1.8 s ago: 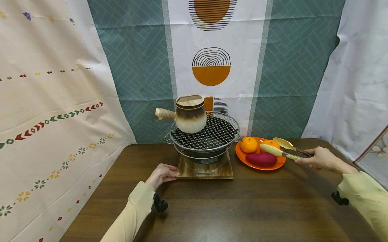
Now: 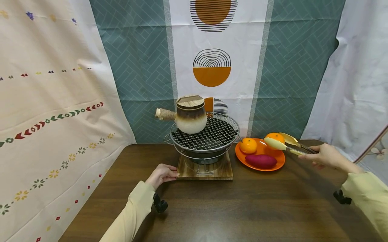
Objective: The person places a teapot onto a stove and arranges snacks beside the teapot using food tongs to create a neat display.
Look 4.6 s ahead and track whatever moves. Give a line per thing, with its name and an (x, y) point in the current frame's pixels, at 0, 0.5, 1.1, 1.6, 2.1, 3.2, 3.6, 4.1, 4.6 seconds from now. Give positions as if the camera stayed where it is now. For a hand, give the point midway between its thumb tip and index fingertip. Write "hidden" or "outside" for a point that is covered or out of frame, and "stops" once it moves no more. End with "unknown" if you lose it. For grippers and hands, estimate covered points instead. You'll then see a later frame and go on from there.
food tongs with pale yellow tips: (294, 149) (293, 141) (289, 134) (285, 128) (280, 122) (262, 117) (254, 116) (246, 117) (242, 116)
orange: (275, 141) (272, 133) (267, 126) (264, 120) (258, 115) (241, 111) (234, 111) (226, 112) (223, 111)
right hand: (301, 156) (300, 148) (298, 140) (293, 133) (287, 128) (269, 123) (261, 123) (253, 124) (248, 124)

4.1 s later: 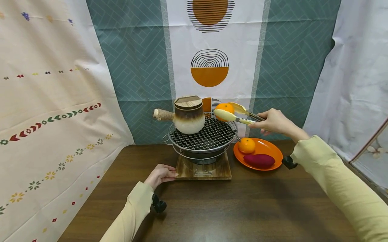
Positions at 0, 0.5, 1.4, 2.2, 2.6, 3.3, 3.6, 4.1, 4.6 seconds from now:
food tongs with pale yellow tips: (244, 117) (240, 116) (234, 116) (231, 116) (230, 117) (231, 115) (233, 113) (236, 109) (244, 107)
orange: (224, 112) (221, 111) (217, 112) stops
right hand: (251, 124) (245, 124) (239, 124) (237, 125) (237, 125) (237, 123) (238, 121) (242, 116) (250, 113)

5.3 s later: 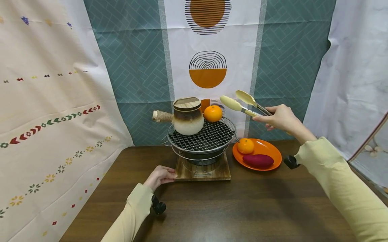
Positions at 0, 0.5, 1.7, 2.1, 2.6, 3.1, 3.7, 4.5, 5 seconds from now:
food tongs with pale yellow tips: (250, 108) (256, 111) (275, 127) (279, 133) (278, 139) (275, 144) (271, 148) (266, 149) (264, 150)
right hand: (257, 114) (261, 119) (281, 133) (284, 142) (284, 148) (280, 152) (277, 157) (272, 159) (269, 159)

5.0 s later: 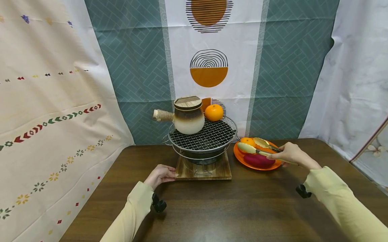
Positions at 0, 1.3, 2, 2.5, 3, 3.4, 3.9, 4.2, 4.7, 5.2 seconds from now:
food tongs with pale yellow tips: (265, 150) (263, 150) (265, 149) (268, 145) (272, 142) (275, 139) (277, 134) (277, 131) (275, 126) (273, 124)
orange: (247, 145) (247, 144) (248, 142) (250, 138) (254, 134) (256, 130) (257, 125) (256, 122) (254, 117) (249, 114)
right hand: (270, 159) (269, 159) (269, 157) (273, 154) (277, 150) (280, 146) (282, 142) (284, 136) (284, 131) (282, 127)

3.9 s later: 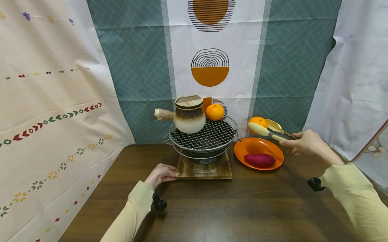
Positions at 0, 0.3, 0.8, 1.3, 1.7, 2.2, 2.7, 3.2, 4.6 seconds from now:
food tongs with pale yellow tips: (278, 134) (278, 131) (276, 126) (274, 124) (272, 123) (267, 123) (261, 124) (258, 125) (255, 125)
orange: (258, 125) (257, 122) (255, 117) (251, 114) (247, 114) (241, 114) (235, 117) (232, 119) (228, 121)
right hand: (283, 142) (285, 136) (285, 131) (283, 127) (280, 128) (274, 128) (268, 129) (265, 129) (262, 127)

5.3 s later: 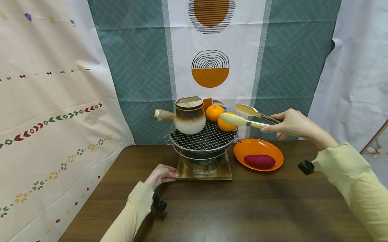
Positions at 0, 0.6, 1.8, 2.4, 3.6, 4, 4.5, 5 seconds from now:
food tongs with pale yellow tips: (258, 121) (271, 117) (291, 134) (290, 143) (288, 157) (290, 160) (291, 162) (291, 164)
right hand: (266, 124) (278, 120) (297, 138) (297, 144) (294, 158) (297, 161) (297, 164) (297, 165)

